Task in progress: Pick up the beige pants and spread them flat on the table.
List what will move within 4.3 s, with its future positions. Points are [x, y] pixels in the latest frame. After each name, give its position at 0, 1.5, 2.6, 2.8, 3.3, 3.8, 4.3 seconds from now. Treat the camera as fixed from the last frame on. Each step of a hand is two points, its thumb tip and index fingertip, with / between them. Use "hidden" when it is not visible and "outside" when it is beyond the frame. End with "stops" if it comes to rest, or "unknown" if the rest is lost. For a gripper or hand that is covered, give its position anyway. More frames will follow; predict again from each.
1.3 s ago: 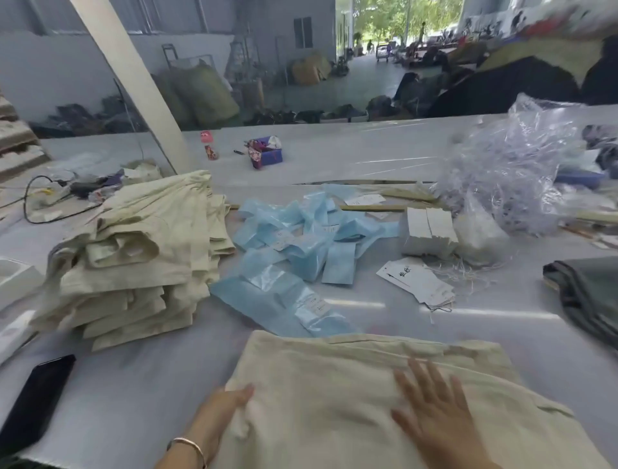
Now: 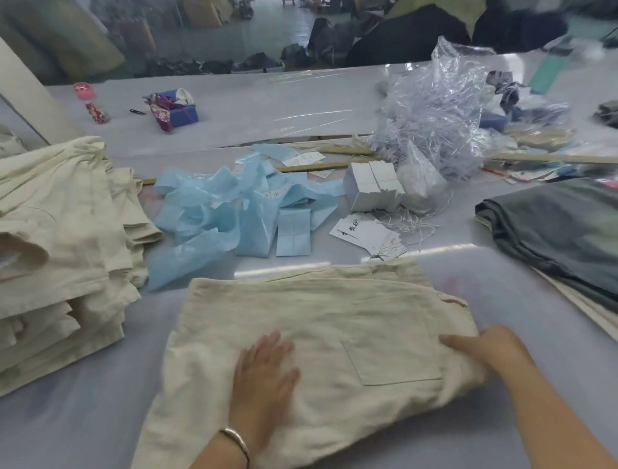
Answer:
beige pants: [314, 363] [316, 364] [329, 361] [329, 360] [296, 233] stops
left hand: [296, 359]/[290, 335] [398, 327]/[416, 322] [432, 342]/[443, 348] [433, 346]/[448, 354] [411, 354]/[424, 326] [269, 324]/[281, 312] [274, 259]/[271, 268]
right hand: [438, 340]/[474, 347] [454, 319]/[430, 297] [451, 307]/[426, 289] [451, 309]/[426, 291] [472, 279]/[458, 271] [331, 292]/[329, 293] [313, 251]/[309, 240]

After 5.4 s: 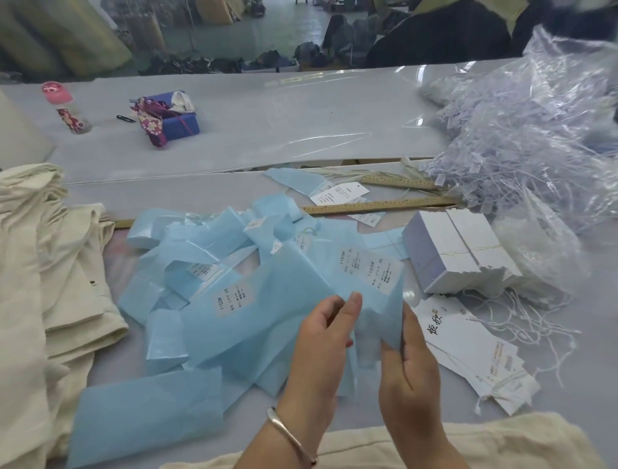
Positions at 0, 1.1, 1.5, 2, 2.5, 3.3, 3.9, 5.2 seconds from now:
blue sticker backing strip: [362, 280] [334, 285] [339, 299] [337, 300] [344, 304] [324, 251] stops
white size sticker: [383, 274] [368, 302] [368, 329] [366, 327] [372, 333] [397, 334] [487, 420] [414, 384]
left hand: [365, 291]/[364, 305] [352, 292]/[356, 279] [354, 299]/[359, 282] [346, 288]/[343, 280] [355, 291]/[350, 288] [285, 290]/[283, 318] [485, 424]/[496, 447] [422, 417]/[418, 401]
right hand: [385, 338]/[384, 288] [387, 305]/[393, 265] [360, 306]/[353, 267] [363, 300]/[361, 284] [365, 309]/[367, 300] [456, 327]/[418, 318] [580, 360]/[561, 343] [436, 343]/[447, 300]

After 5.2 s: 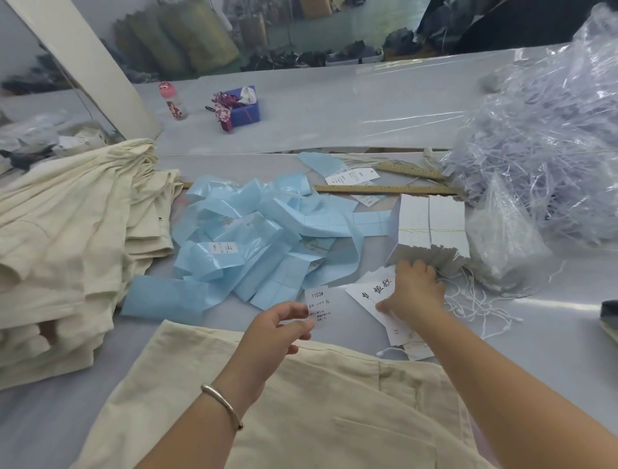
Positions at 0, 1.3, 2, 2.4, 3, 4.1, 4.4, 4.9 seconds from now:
white size sticker: [319, 306] [241, 252] [167, 290] [167, 401] [171, 401] [286, 433] [335, 442] [378, 424]
white hang tag: [386, 298] [390, 280] [244, 398] [174, 437] [175, 430] [276, 459] [330, 456] [378, 432]
left hand: [309, 321]/[312, 312] [279, 323]/[244, 259] [193, 352]/[185, 302] [151, 412]/[146, 415] [176, 438]/[162, 398] [268, 456]/[265, 361] outside/[319, 395] [382, 397]/[382, 403]
right hand: [378, 301]/[401, 271] [394, 251]/[389, 248] [232, 417]/[263, 345] outside/[220, 349] outside/[214, 345] [263, 444]/[303, 377] [349, 405]/[362, 386] [411, 377]/[407, 371]

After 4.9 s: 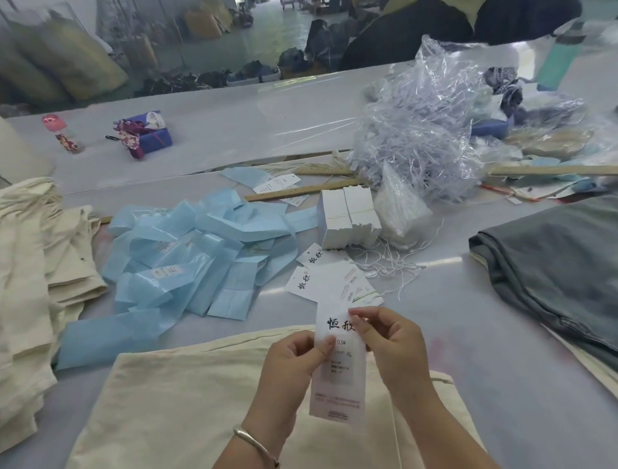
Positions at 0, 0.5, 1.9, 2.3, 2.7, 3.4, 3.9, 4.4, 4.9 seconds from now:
white size sticker: [339, 360] [337, 342] outside outside hidden hidden hidden hidden hidden
white hang tag: [340, 366] [340, 348] outside outside outside outside [291, 437] [355, 419] [457, 436]
white tag string: hidden hidden [231, 408] [190, 422] [162, 427] [220, 408] [305, 390] [331, 393] [474, 360]
left hand: [337, 337]/[339, 345] [329, 320]/[332, 336] [224, 414]/[234, 431] [189, 424]/[205, 450] [155, 441]/[183, 423] [220, 412]/[219, 414] [293, 397]/[297, 402] [307, 367]/[305, 391] [403, 370]/[406, 370]
right hand: [355, 319]/[351, 314] [406, 295]/[395, 292] [249, 398]/[238, 383] [205, 415]/[194, 414] [178, 416]/[164, 427] [228, 404]/[219, 413] [312, 397]/[312, 386] [373, 384]/[351, 352] [475, 343]/[474, 351]

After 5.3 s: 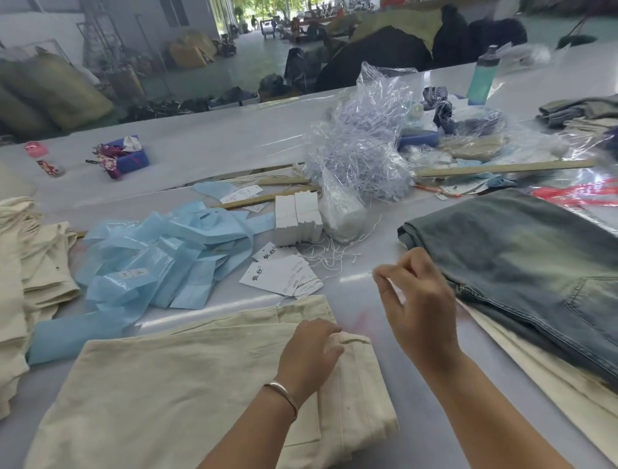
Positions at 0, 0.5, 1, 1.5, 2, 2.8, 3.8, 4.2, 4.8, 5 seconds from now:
beige pants: [222, 392] [228, 386] [224, 380] [228, 373] [228, 373] [228, 373] [228, 373] [228, 373] [228, 413] [217, 421]
white hang tag: [360, 326] [379, 290] [379, 290] [379, 290] [379, 290] [366, 317] [366, 320] [375, 297] [364, 318] [364, 318]
white tag string: [351, 315] [353, 330] [347, 326] [342, 321] [352, 307] [353, 306] [352, 305] [347, 321] [341, 333] [341, 333]
left hand: [341, 338]/[341, 322] [350, 325]/[349, 330] [345, 322]/[349, 321] [336, 309]/[338, 309] [349, 302]/[354, 304] [349, 298]/[351, 306] [350, 303]/[349, 308] [350, 318]/[337, 315] [83, 454]/[38, 421] [81, 468]/[30, 445]
right hand: [385, 268]/[386, 273] [356, 341]/[358, 344] [359, 318]/[355, 332] [365, 315]/[365, 305] [360, 303]/[363, 301] [356, 300]/[360, 292] [355, 303]/[360, 296] [360, 321]/[355, 311] [237, 372]/[227, 298] [236, 370]/[235, 327]

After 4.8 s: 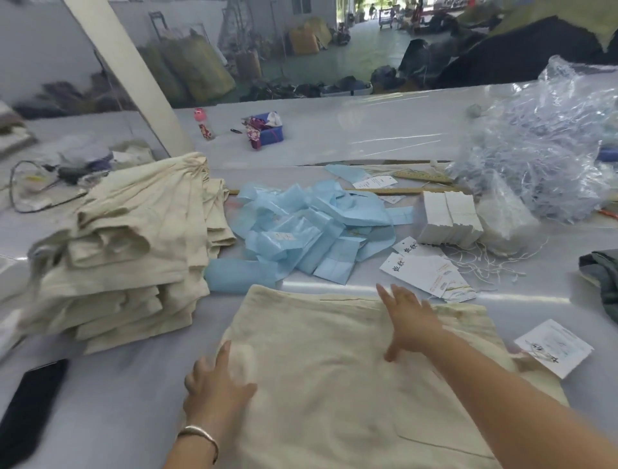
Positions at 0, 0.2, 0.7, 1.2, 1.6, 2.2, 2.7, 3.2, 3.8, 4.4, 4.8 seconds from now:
beige pants: [372, 392] [361, 394] [430, 386] hidden outside outside hidden hidden hidden hidden hidden
beige pants: [130, 222] [130, 222] [130, 222] [130, 222] [130, 222] [130, 222] [130, 222] [115, 202] [71, 188] [118, 224] [103, 217]
left hand: [255, 378]/[223, 338] [252, 389]/[213, 355] [352, 314]/[346, 279] outside outside outside [150, 220]/[150, 213] [111, 214]/[108, 188] [50, 159]/[59, 164] [88, 198]/[72, 201] [65, 178]/[69, 177]
right hand: [385, 356]/[381, 282] [385, 354]/[381, 312] [509, 354]/[556, 377] unknown

